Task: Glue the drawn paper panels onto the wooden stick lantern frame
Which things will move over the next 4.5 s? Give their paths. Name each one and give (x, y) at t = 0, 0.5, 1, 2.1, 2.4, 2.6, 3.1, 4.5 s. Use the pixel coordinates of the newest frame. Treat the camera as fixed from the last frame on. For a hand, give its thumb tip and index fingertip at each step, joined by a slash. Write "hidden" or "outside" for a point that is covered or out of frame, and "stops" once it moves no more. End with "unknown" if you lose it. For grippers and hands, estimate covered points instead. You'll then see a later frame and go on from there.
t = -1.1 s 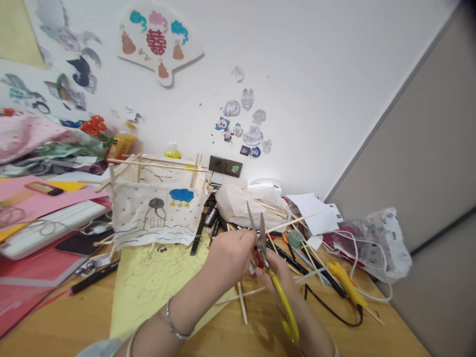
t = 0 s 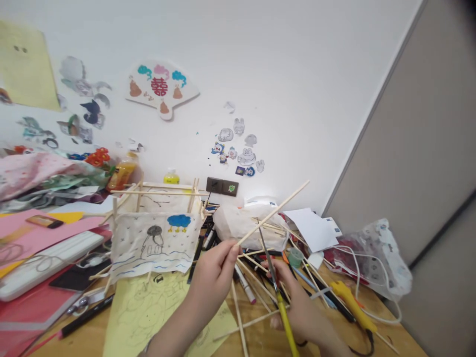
yellow and red handled scissors: (277, 288) (271, 285) (269, 275) stops
long wooden stick: (269, 216) (274, 234) (245, 253) (254, 287) (251, 280) (252, 278) (251, 296) (267, 258)
left hand: (237, 246)/(242, 255) (243, 252)/(244, 258) (237, 274)/(233, 285) (249, 283)/(242, 303) (244, 277)/(240, 292) (244, 281)/(243, 286) (239, 293)/(235, 306) (219, 279)/(218, 284)
right hand: (268, 320)/(265, 263) (269, 299)/(267, 274) (255, 285)/(251, 281) (261, 287)/(260, 298) (256, 284)/(256, 290) (257, 281)/(257, 293) (256, 295)/(261, 309) (267, 271)/(262, 266)

